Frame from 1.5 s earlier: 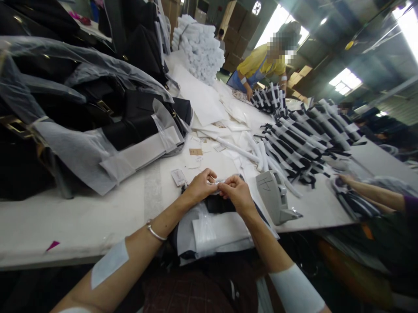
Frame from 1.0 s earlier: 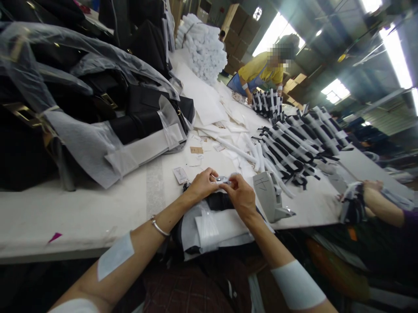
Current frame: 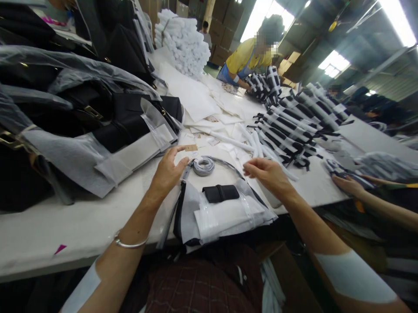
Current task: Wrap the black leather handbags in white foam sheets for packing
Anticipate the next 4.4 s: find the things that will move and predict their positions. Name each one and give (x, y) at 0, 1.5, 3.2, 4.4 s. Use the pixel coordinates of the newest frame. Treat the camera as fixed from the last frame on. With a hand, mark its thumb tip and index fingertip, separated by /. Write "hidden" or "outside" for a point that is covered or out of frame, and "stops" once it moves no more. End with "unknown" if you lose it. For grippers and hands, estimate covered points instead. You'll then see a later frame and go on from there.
foam-wrapped black handbag: (221, 209) (221, 208) (320, 199) (310, 182)
left hand: (187, 158)/(185, 148) (200, 163)/(198, 156) (290, 161)/(288, 155) (281, 148)/(280, 146)
right hand: (242, 168)/(242, 171) (245, 218)/(237, 214) (331, 207)/(332, 203) (320, 186)/(318, 187)

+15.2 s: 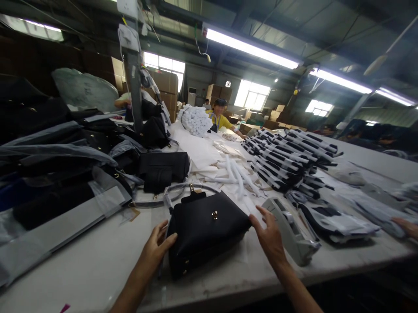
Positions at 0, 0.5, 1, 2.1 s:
black handbag with open flap and gold clasp: (208, 228) (203, 226) (193, 241) (193, 231)
left hand: (175, 230)/(168, 221) (174, 215)/(169, 206) (162, 223)/(156, 207) (168, 248)/(182, 232)
right hand: (252, 215)/(256, 207) (245, 210)/(236, 213) (239, 235)/(234, 233) (216, 252)/(204, 236)

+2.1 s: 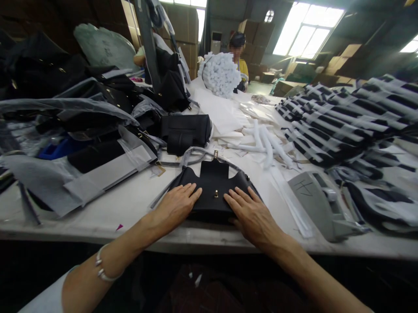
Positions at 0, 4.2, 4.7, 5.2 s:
black handbag with open flap and gold clasp: (212, 191) hidden (220, 187) (215, 189)
black handbag with plastic-covered strap: hidden hidden (53, 276) (140, 174)

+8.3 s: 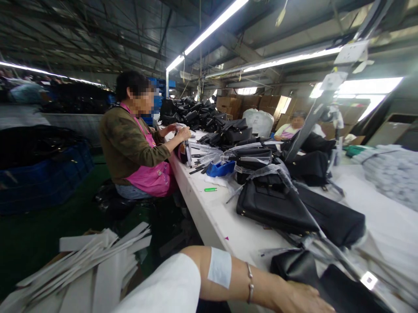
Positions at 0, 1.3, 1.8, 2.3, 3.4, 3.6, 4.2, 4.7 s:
black handbag with open flap and gold clasp: hidden (323, 286) (323, 288) outside outside outside outside outside
rolled white foam sheet: hidden hidden hidden outside outside outside outside (378, 302)

